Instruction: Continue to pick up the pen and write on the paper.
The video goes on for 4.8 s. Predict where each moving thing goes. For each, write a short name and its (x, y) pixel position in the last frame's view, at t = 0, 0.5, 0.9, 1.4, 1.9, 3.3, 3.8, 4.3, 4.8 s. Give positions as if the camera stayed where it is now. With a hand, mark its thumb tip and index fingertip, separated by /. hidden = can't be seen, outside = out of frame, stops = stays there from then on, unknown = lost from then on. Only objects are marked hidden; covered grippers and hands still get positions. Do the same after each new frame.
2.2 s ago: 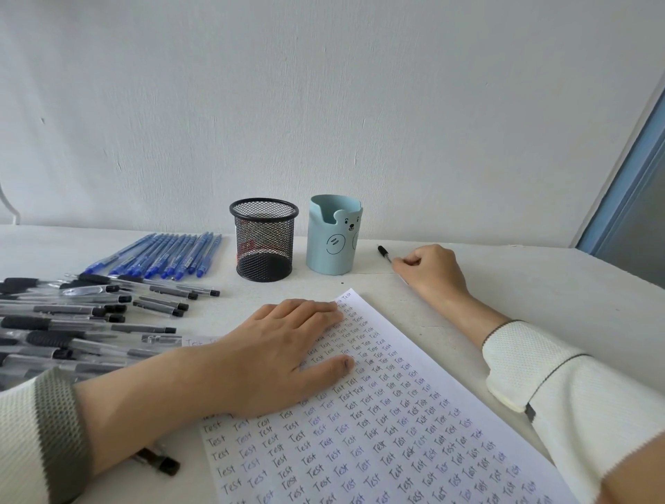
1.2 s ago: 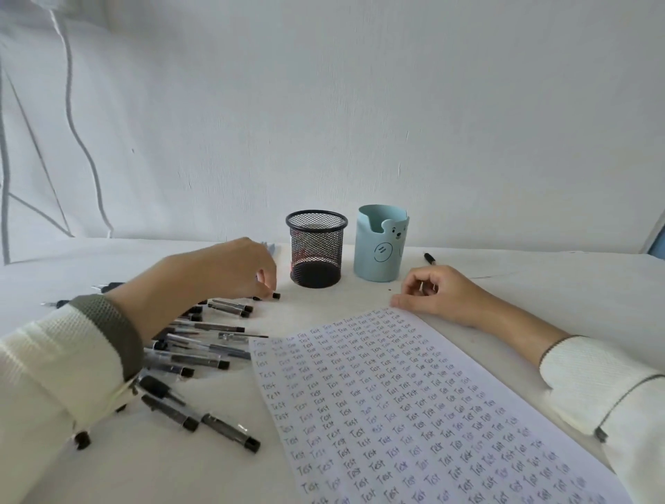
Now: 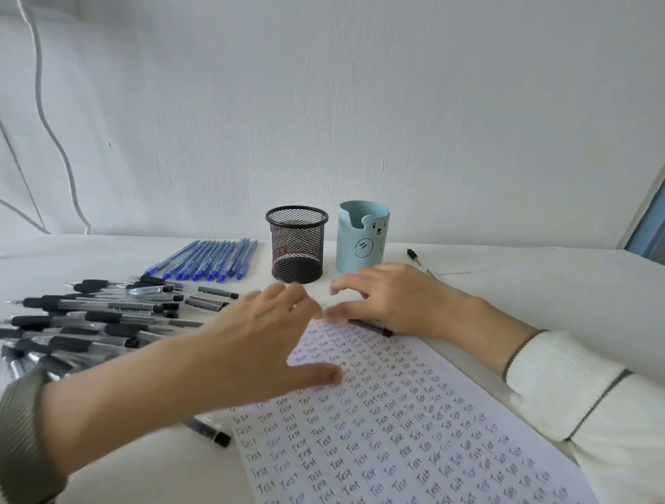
clear pen with black grip: (359, 323) (363, 325) (358, 319) (374, 241) (400, 250) (388, 251) (386, 252) (388, 252) (400, 231)
left hand: (352, 374)/(332, 309) (333, 386)/(338, 317) (324, 366)/(328, 305) (325, 359)/(351, 318) (327, 358)/(351, 318) stops
right hand: (353, 301)/(325, 309) (364, 289)/(353, 296) (363, 299)/(354, 296) (372, 213)/(400, 250) (378, 241)/(355, 258) (359, 279)/(379, 287) (361, 280)/(382, 290) (365, 278)/(384, 286) (385, 220)/(382, 241)

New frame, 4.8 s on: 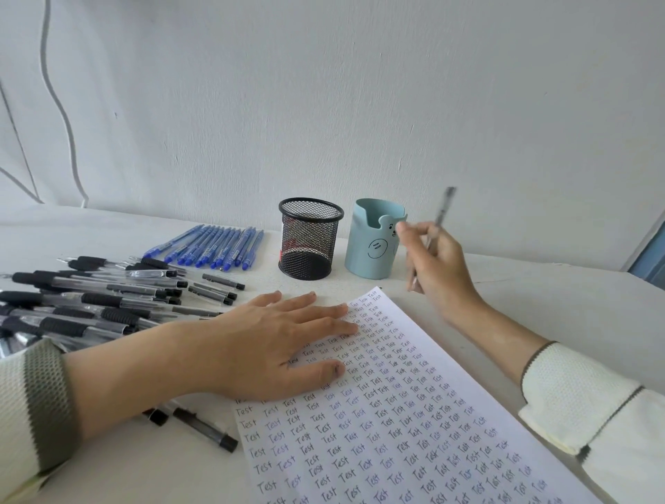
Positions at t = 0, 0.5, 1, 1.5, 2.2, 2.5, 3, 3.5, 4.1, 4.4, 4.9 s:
clear pen with black grip: (433, 235) (467, 217) (444, 269) (438, 268) (448, 278) stops
clear pen with black grip: (194, 274) (194, 274) (194, 274) (194, 274) (194, 274) (225, 283) (335, 333) (345, 325) (424, 241) (431, 248) (416, 262)
left hand: (346, 367)/(366, 322) (345, 369)/(365, 322) (345, 368)/(365, 324) (343, 369)/(365, 323) (320, 282)/(327, 267) (231, 269)/(240, 276) (346, 320)/(365, 289) (303, 292)/(295, 265) (342, 354)/(358, 315) (339, 343)/(344, 318) (340, 352)/(351, 314)
right hand: (405, 221)/(399, 243) (462, 207)/(452, 218) (449, 271)/(464, 281) (432, 272)/(436, 269) (374, 281)/(391, 297) (374, 294)/(386, 296) (388, 248)/(383, 268) (344, 316)/(334, 312) (441, 191)/(405, 231) (397, 223)/(363, 234) (362, 283)/(385, 300)

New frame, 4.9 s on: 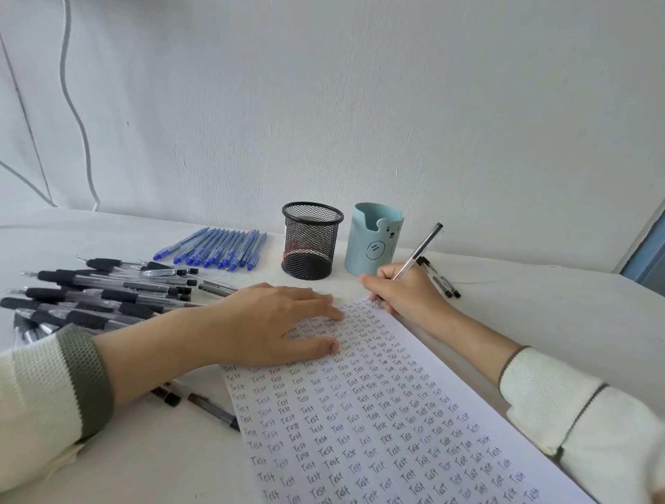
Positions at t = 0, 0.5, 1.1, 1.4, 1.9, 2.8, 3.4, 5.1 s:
clear pen with black grip: (409, 262) (407, 263) (409, 262) (410, 263) (410, 262) (430, 246) (465, 242) (449, 279)
clear pen with black grip: (202, 282) (202, 282) (202, 282) (202, 282) (202, 282) (202, 282) (202, 282) (222, 280)
left hand: (340, 345)/(350, 312) (339, 347)/(348, 313) (339, 345)/(348, 313) (339, 345)/(348, 313) (341, 346)/(349, 314) (338, 345)/(348, 313) (338, 348)/(350, 314) (261, 290)/(266, 281)
right hand: (361, 282)/(382, 299) (365, 287)/(385, 299) (370, 288)/(391, 299) (372, 287)/(392, 298) (373, 285)/(393, 297) (427, 221)/(409, 223) (463, 240)/(471, 236) (367, 295)/(356, 296)

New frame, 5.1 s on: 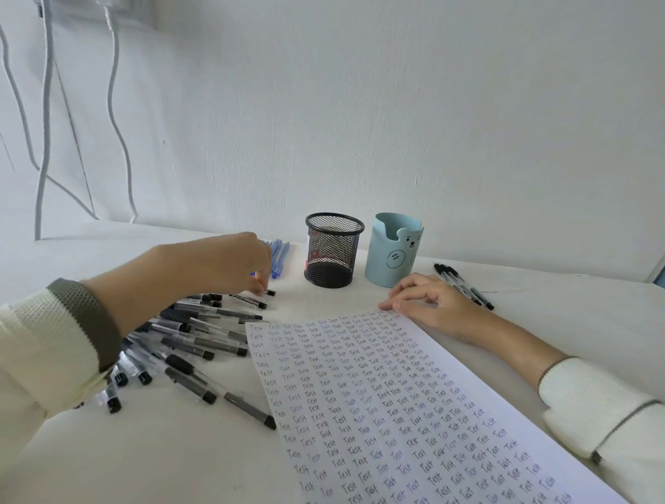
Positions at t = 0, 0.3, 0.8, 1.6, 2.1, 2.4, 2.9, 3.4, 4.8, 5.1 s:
clear pen with black grip: (249, 288) (345, 321) (366, 301) (452, 260) (444, 252) (440, 274) (436, 274) (434, 275) (437, 276) (442, 269)
paper sheet covered with handwritten words: (403, 407) (403, 407) (403, 407) (398, 408) (401, 411) (385, 411) stops
left hand: (286, 298)/(290, 289) (364, 335)/(372, 329) (337, 319)/(325, 282) (362, 313)/(367, 292) (374, 382)/(400, 342) (368, 369)/(390, 341) (374, 375)/(396, 337) stops
right hand: (389, 303)/(378, 304) (390, 304)/(377, 306) (369, 313)/(350, 298) (461, 197)/(404, 236) (436, 240)/(403, 245) (392, 265)/(386, 284) (395, 299)/(413, 308) (393, 299)/(412, 310) (398, 300)/(415, 310) (424, 245)/(418, 265)

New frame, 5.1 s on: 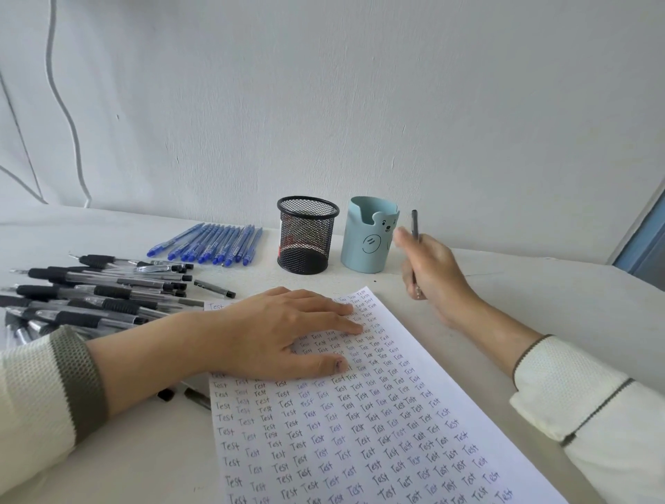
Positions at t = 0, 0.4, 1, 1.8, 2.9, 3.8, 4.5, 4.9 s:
clear pen with black grip: (416, 253) (453, 247) (440, 233) (416, 272) (404, 260) stops
clear pen with black grip: (190, 281) (190, 281) (190, 281) (190, 281) (197, 280) (330, 309) (370, 250) (433, 240)
left hand: (347, 363)/(368, 323) (346, 362)/(369, 323) (347, 362)/(369, 324) (347, 361)/(369, 323) (232, 291)/(227, 291) (295, 280)/(297, 250) (298, 282)/(322, 272) (342, 346)/(365, 311)
right hand: (399, 228)/(393, 249) (451, 225)/(431, 229) (433, 233)/(432, 229) (421, 267)/(416, 271) (364, 296)/(349, 299) (363, 300)/(321, 287) (372, 256)/(363, 247) (440, 201)/(420, 227)

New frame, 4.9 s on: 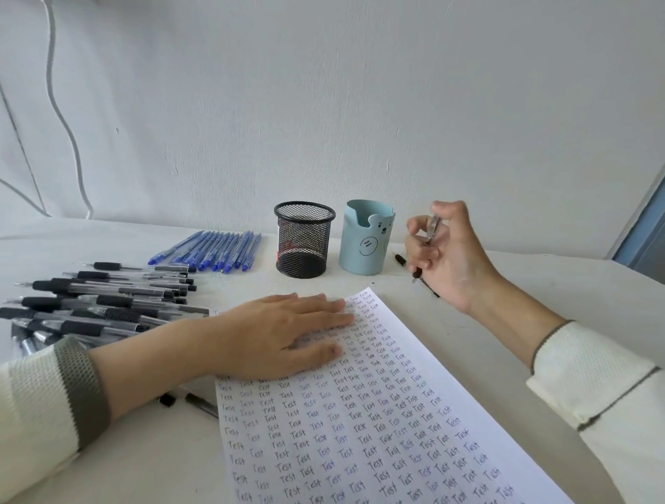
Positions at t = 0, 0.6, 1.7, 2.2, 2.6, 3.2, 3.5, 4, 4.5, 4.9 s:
clear pen with black grip: (427, 241) (401, 267) (415, 261) (412, 262) (412, 261) (411, 261) (412, 262) (419, 257) (434, 232) (411, 280)
right hand: (432, 203)/(414, 229) (373, 254)/(353, 269) (366, 288)/(387, 299) (362, 290)/(383, 302) (368, 292)/(389, 303) (369, 291)/(388, 302) (371, 292)/(389, 303) (414, 221)/(397, 241) (432, 227)/(420, 228) (399, 288)/(395, 282)

